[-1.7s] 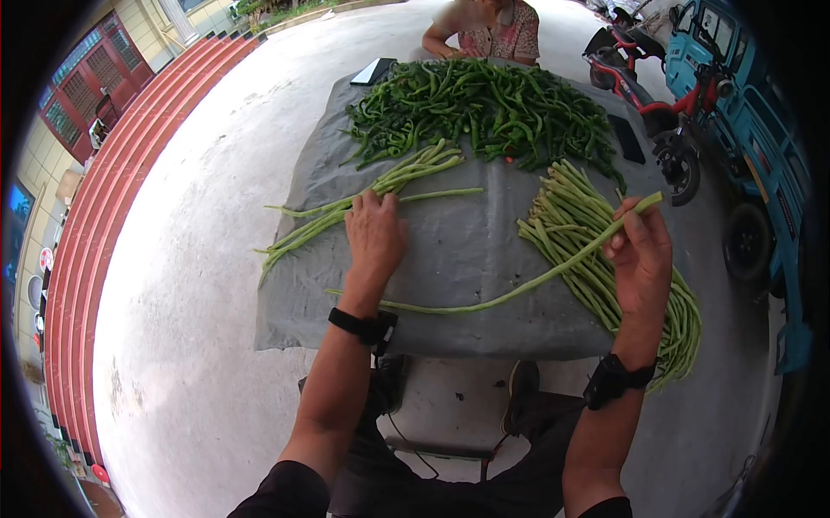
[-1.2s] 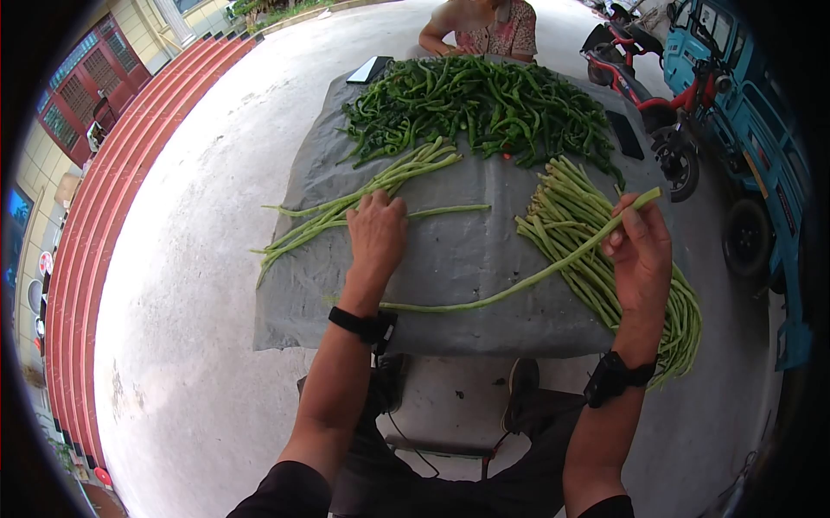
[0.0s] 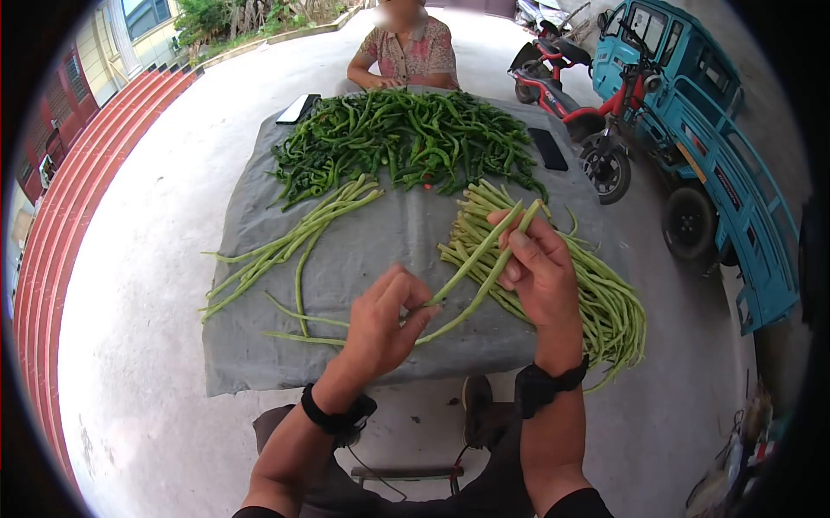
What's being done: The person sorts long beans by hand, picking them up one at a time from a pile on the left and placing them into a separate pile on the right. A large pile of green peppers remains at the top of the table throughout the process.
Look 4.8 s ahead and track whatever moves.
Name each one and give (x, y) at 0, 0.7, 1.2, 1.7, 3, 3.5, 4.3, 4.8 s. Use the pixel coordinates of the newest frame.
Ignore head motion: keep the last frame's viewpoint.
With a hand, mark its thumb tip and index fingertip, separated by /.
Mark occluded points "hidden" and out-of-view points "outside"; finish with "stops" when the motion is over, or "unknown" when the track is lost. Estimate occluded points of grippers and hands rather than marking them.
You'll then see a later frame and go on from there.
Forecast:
long green bean: (444, 329) (447, 331) (444, 335) (452, 336) (444, 338) (441, 304) (485, 248) (499, 293)
long green bean: (418, 308) (437, 319) (440, 322) (444, 322) (437, 332) (440, 299) (484, 241) (493, 283)
left hand: (429, 311)/(416, 306) (448, 323)/(440, 313) (450, 310)/(458, 297) (451, 305)/(460, 303) (453, 311)/(462, 315) (441, 310)/(440, 310) (343, 270)/(344, 254) (387, 270)/(393, 253)
right hand: (516, 232)/(497, 218) (513, 242)/(493, 232) (477, 255)/(463, 244) (457, 265)/(449, 246) (456, 276)/(449, 268) (586, 215)/(575, 210) (648, 227)/(639, 219) (576, 228)/(571, 222)

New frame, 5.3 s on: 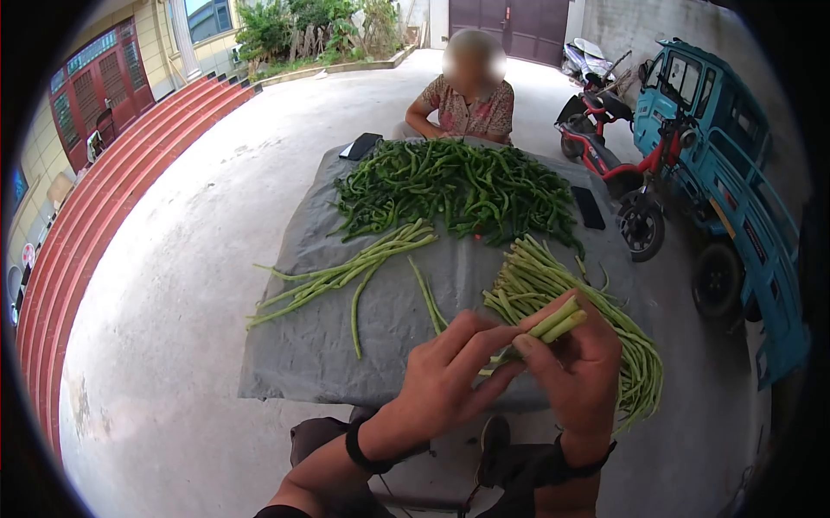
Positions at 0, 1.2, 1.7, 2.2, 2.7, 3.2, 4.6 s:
long green bean: (499, 359) (438, 319) (382, 319) (409, 307) (423, 302) stops
long green bean: (495, 352) (441, 313) (381, 307) (408, 298) (423, 296) stops
left hand: (510, 366)/(513, 329) (450, 330)/(434, 315) (245, 256)/(268, 247) (295, 258)/(307, 250) (303, 256)/(324, 252) (300, 257)/(320, 250) (290, 258)/(306, 251)
right hand: (525, 337)/(536, 329) (436, 387)/(439, 338) (463, 358)/(459, 323) (535, 351)/(528, 330) (542, 337)/(532, 321) (547, 336)/(533, 324) (529, 344)/(528, 327)

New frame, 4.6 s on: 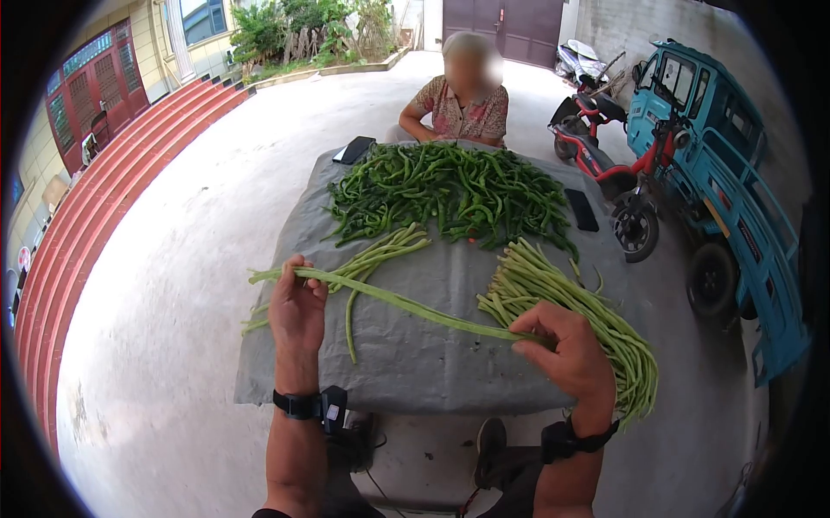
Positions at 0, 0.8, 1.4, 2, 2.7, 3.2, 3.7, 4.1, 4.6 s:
long green bean: (418, 311) (436, 311) (434, 323) (415, 323) (478, 316) (578, 322) (591, 316) (595, 320) hidden
long green bean: (418, 307) (437, 307) (435, 312) (415, 313) (479, 313) (579, 317) (592, 312) (597, 315) hidden
left hand: (284, 264)/(300, 257) (304, 264)/(320, 266) (308, 261)/(330, 272) (304, 263)/(328, 271) (364, 263)/(384, 267) (510, 270)/(507, 271) (529, 267)/(520, 266) (518, 269)/(496, 254) (521, 279)/(506, 264)
right hand: (523, 348)/(521, 332) (546, 341)/(544, 331) (546, 338)/(541, 335) (539, 348)/(531, 342) (592, 348)/(586, 341) (662, 376)/(660, 369) (664, 363)/(663, 360) (662, 364)/(662, 361) (650, 378)/(659, 366)

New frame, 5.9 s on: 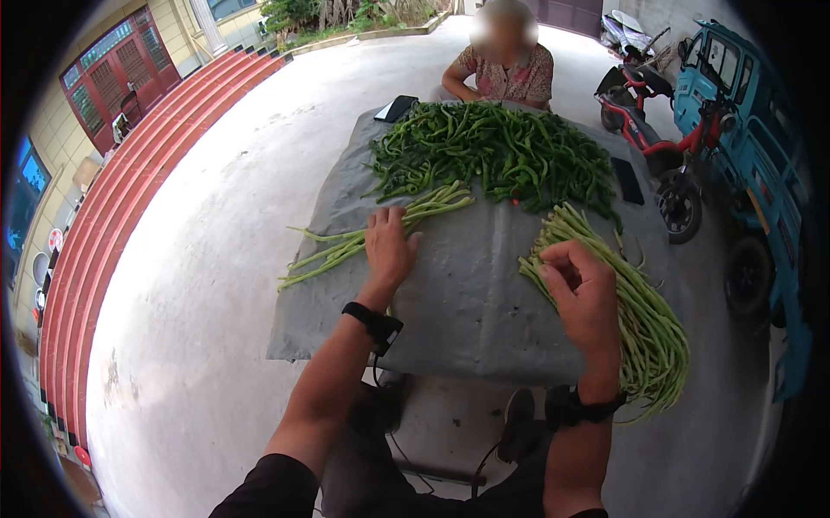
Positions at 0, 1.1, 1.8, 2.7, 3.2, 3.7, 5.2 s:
long green bean with dark spot: hidden hidden (411, 261) (418, 319) (409, 321) (436, 313) (485, 292)
wavy long green bean: hidden hidden hidden hidden (403, 249) (443, 269) (483, 286)
left hand: (415, 235)/(405, 214) (404, 257)/(400, 246) (435, 264)/(425, 255) (410, 247)/(418, 233) (420, 235)/(420, 228) (460, 274)/(461, 264) (425, 308)/(419, 290)
right hand: (545, 269)/(548, 259) (551, 277)/(554, 271) (499, 281)/(500, 274) (502, 280)/(497, 286) (511, 271)/(499, 284) (527, 258)/(509, 251) (623, 249)/(611, 249)

